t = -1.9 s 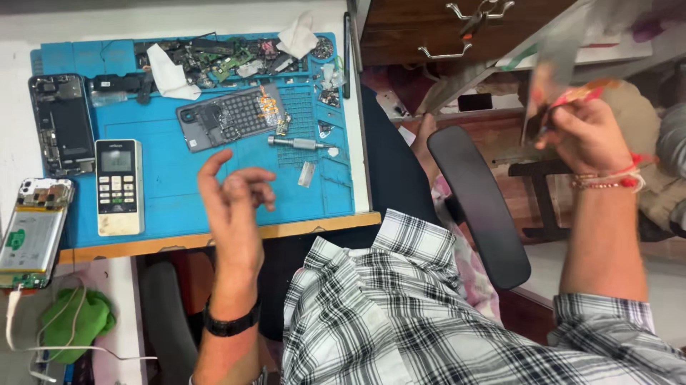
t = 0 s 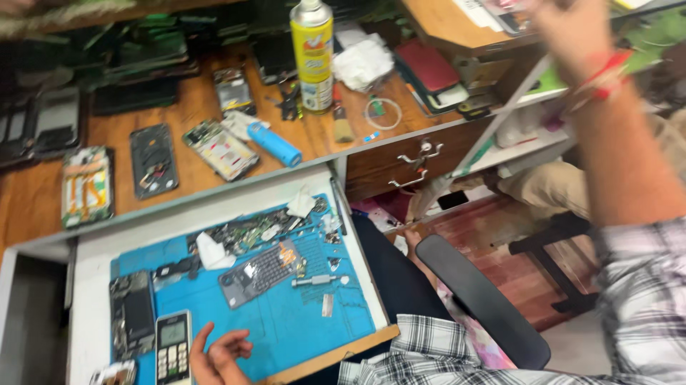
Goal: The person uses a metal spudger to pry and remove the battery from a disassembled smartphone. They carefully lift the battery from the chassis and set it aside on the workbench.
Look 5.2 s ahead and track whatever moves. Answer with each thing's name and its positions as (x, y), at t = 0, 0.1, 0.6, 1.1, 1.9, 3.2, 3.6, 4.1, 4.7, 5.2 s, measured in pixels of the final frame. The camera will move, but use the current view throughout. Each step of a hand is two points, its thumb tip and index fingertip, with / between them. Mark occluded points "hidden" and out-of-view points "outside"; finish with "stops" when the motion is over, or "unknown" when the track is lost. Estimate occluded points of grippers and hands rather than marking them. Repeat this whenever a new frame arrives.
silver precision screwdriver: (316, 280) (316, 280) (316, 280) (316, 280) (316, 280) (292, 257) (282, 262) (305, 240) (308, 280) (308, 269)
small green circuit board: (299, 267) (299, 267) (299, 267) (299, 267) (299, 267) (299, 267) (299, 267) (299, 267) (292, 285) (297, 260)
left hand: (217, 344)/(208, 328) (220, 335)/(209, 324) (209, 332)/(205, 320) (184, 346)/(184, 340) (178, 348)/(178, 342) (213, 323)/(194, 322) (209, 326)/(198, 324) (206, 328)/(203, 326) (225, 324)/(223, 323) (215, 336)/(215, 335)
right hand: (509, 22)/(508, 22) (500, 60)/(497, 58) (397, 209)/(361, 204) (421, 204)/(333, 151) (297, 204)/(256, 214) (271, 272)/(269, 263) (267, 275)/(269, 266) (282, 263)/(280, 261) (284, 299)/(283, 285) (290, 281)/(290, 275)

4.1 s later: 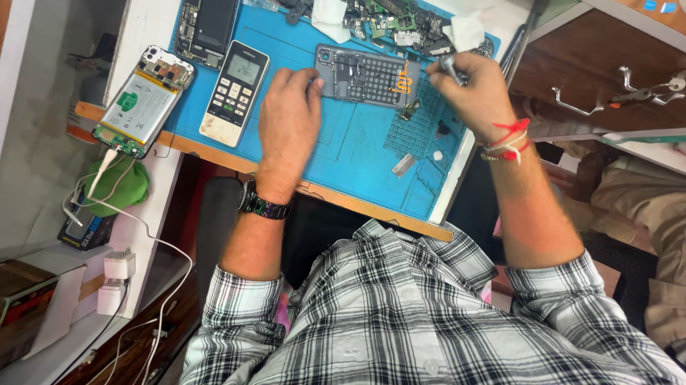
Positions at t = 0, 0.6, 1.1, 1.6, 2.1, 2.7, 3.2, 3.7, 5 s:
silver precision screwdriver: (453, 71) (419, 116) (428, 105) (515, 58) (542, 69) (526, 79) (522, 82) (523, 82) (477, 100)
small green circuit board: (408, 110) (407, 108) (439, 90) (478, 68) (502, 71) (488, 83) (490, 83) (489, 83) (454, 102)
left hand: (320, 81)/(316, 75) (344, 96)/(341, 91) (331, 100)/(327, 97) (336, 103)/(331, 97) (398, 87)/(397, 85) (405, 95)/(406, 91) (405, 95)/(408, 92) (408, 61)/(421, 42) (398, 90)/(403, 79)
right hand: (435, 80)/(432, 75) (409, 123)/(420, 108) (430, 109)/(436, 102) (505, 53)/(499, 67) (542, 61)/(534, 76) (533, 72)/(525, 88) (535, 73)/(528, 88) (538, 74)/(530, 88) (507, 92)/(494, 109)

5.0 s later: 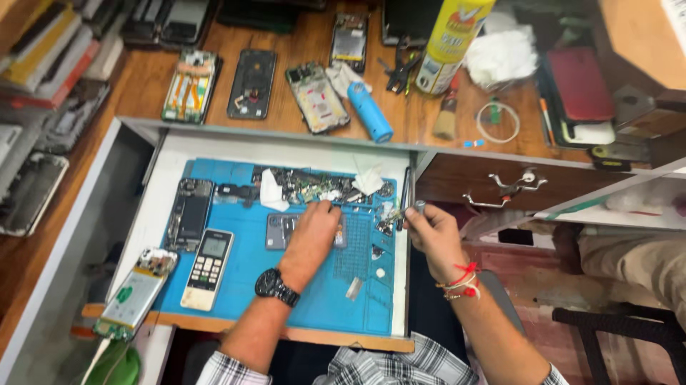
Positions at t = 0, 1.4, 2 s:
silver precision screwdriver: (418, 209) (420, 194) (420, 191)
small green circuit board: (394, 216) (394, 199) (397, 197)
left hand: (334, 224)/(336, 216) (332, 206)/(338, 198) (329, 209)/(331, 201)
right hand: (411, 210)/(408, 222) (410, 197)/(407, 209) (409, 194)/(408, 204)

